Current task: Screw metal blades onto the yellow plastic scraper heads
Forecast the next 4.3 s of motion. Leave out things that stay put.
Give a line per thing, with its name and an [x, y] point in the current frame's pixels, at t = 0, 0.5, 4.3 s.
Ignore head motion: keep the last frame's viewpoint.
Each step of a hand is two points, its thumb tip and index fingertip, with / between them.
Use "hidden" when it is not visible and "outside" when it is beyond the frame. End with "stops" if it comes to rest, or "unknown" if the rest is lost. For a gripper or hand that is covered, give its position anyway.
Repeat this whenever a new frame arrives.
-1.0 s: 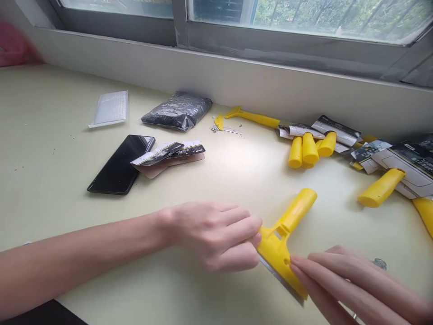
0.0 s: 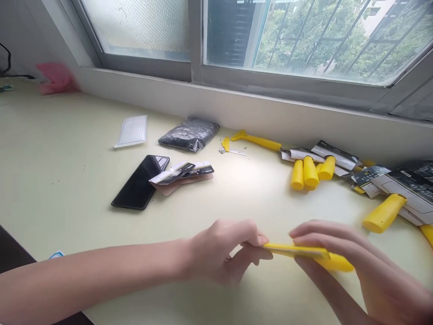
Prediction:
yellow scraper with metal blade: [308, 255] [280, 235] [266, 237]
left hand: [265, 257]/[258, 257] [269, 231]/[252, 236] [273, 242]/[264, 240]
right hand: [303, 255]/[300, 237] [281, 235]/[274, 217] [270, 248]/[258, 240]

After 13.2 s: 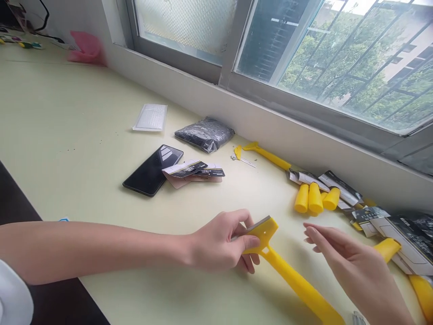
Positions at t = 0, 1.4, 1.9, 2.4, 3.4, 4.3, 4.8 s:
yellow scraper with metal blade: [268, 250] [285, 302] [290, 297] [270, 264] [264, 242] stops
tiny metal screw: hidden hidden hidden hidden hidden [284, 237] [263, 229]
left hand: [265, 241]/[251, 242] [263, 309]/[257, 321] [239, 292]/[284, 292] [255, 256]/[274, 253] [256, 234]/[263, 232] [259, 232]/[261, 231] [260, 235]/[265, 234]

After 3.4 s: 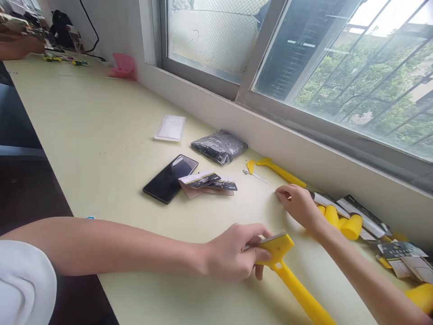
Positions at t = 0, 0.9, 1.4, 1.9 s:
tiny metal screw: hidden [303, 263] [279, 252] hidden
left hand: [270, 255]/[278, 254] [275, 254]/[276, 253] [276, 257]/[281, 257] [278, 264]/[283, 257]
right hand: [274, 194]/[275, 191] [320, 282]/[310, 269] [292, 264]/[286, 260] [287, 260]/[289, 265]

